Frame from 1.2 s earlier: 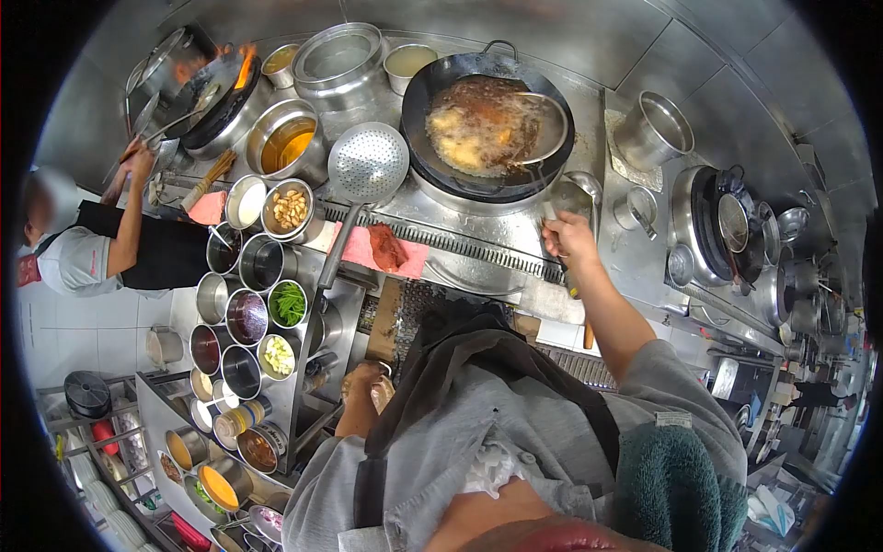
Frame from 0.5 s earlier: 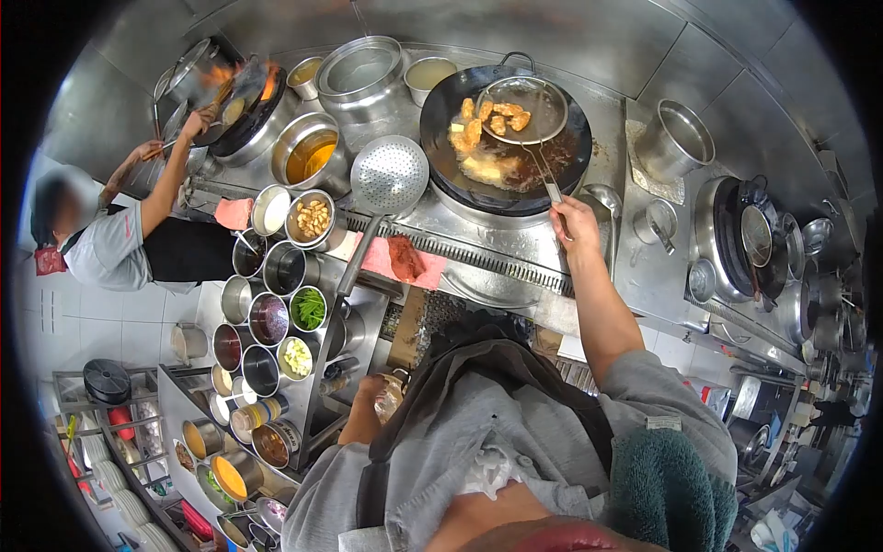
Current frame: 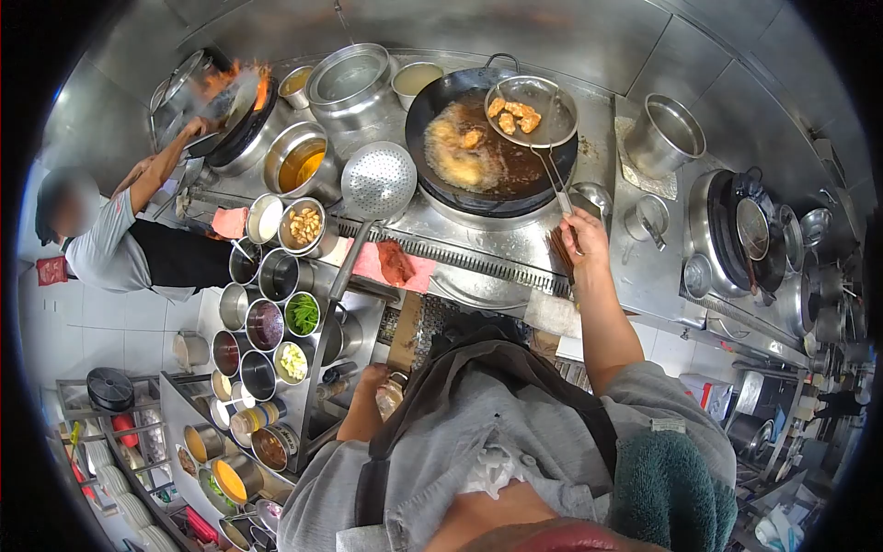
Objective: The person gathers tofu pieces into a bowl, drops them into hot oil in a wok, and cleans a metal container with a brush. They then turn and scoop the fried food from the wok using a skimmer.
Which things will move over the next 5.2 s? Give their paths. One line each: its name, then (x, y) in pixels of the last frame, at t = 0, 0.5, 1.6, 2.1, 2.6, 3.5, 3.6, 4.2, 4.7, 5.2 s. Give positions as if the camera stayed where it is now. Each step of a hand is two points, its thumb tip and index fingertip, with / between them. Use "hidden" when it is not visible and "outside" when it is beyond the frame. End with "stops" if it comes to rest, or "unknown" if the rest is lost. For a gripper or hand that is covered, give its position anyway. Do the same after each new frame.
wire mesh skimmer: (534, 117) (651, 101) (537, 135) (491, 111) (526, 114) (707, 90) (652, 72) (516, 128) (507, 132) (537, 121)
batch of golden fried pieces: (515, 116) (632, 95) hidden hidden hidden hidden hidden hidden hidden hidden
batch of golden fried pieces: hidden hidden hidden (462, 117) (496, 113) hidden hidden hidden hidden hidden
single golden fried piece: hidden hidden hidden hidden hidden hidden hidden hidden (469, 139) (501, 124)
left hand: (389, 374)/(391, 374) (396, 366)/(398, 370) (403, 380)/(405, 380) (390, 379)/(392, 373) (396, 380)/(398, 379) (399, 354)/(403, 360) (404, 368)/(405, 369) (403, 379)/(404, 378) stops
right hand: (567, 213)/(564, 212) (664, 207)/(663, 199) (570, 231)/(566, 231) (538, 202)/(536, 203) (579, 216)/(575, 212) (709, 209)/(715, 192) (674, 213)/(677, 198) (574, 222)/(568, 217) (573, 236)/(568, 227) (589, 230)/(586, 219)

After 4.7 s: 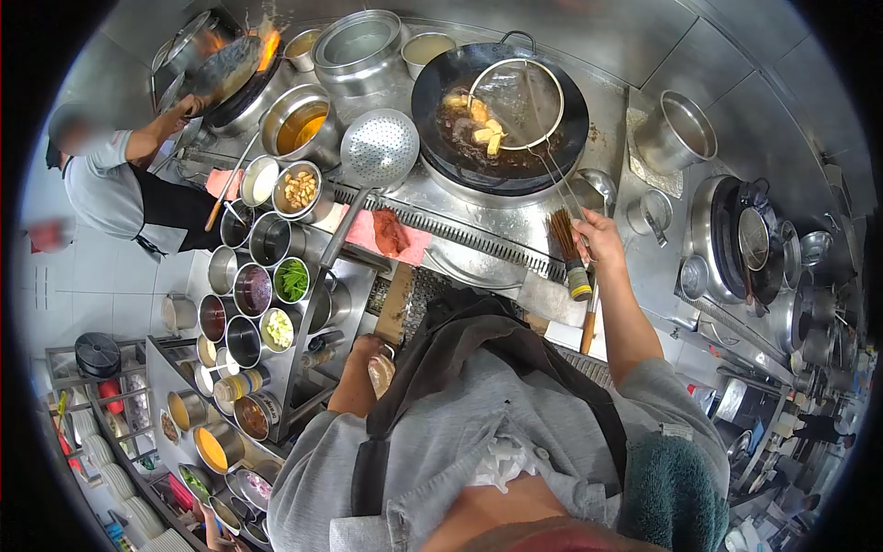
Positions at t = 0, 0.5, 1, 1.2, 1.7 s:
wire mesh skimmer: (519, 109) (551, 102) (710, 99) (718, 106) (732, 112)
clear plastic bottle: (381, 371) (382, 371) (382, 360) (385, 352) hidden
single golden fried piece: (479, 112) (513, 100) (678, 79) (706, 111) hidden
left hand: (381, 350)/(385, 346) (385, 347)/(387, 348) (388, 332)/(389, 336) (396, 325)/(395, 329) (415, 330)/(411, 334)
right hand: (577, 222)/(572, 213) (594, 218)/(591, 206) (707, 212)/(704, 202) (729, 219)/(735, 206) (723, 212)/(721, 206)

